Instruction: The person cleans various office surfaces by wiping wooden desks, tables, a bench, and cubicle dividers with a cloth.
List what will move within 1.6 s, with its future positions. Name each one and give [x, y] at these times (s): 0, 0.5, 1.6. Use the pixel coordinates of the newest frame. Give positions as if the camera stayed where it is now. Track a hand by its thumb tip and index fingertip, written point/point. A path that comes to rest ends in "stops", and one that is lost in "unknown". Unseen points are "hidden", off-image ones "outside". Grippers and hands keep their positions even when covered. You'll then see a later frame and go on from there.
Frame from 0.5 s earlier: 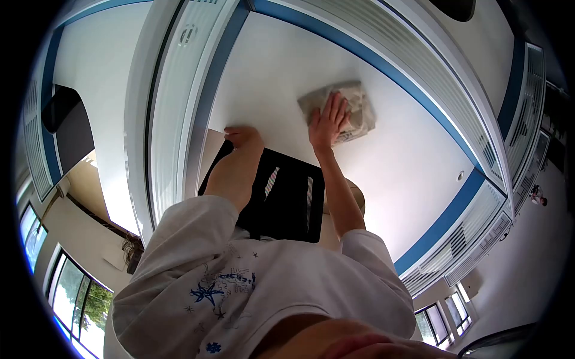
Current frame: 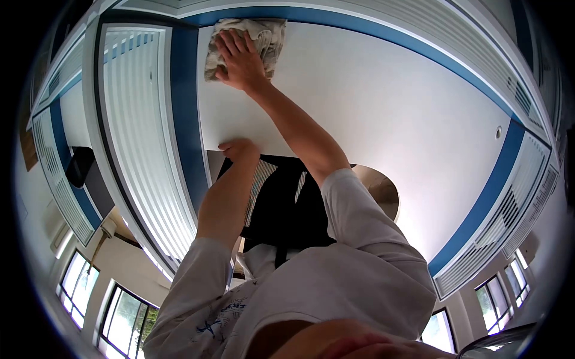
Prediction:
folded beige cloth: [245, 49] [394, 77] [408, 152]
left hand: [220, 145]/[231, 147] [216, 138]/[218, 142] [379, 98]/[383, 81]
right hand: [217, 67]/[220, 39] [378, 77]/[391, 55] [391, 146]/[411, 137]

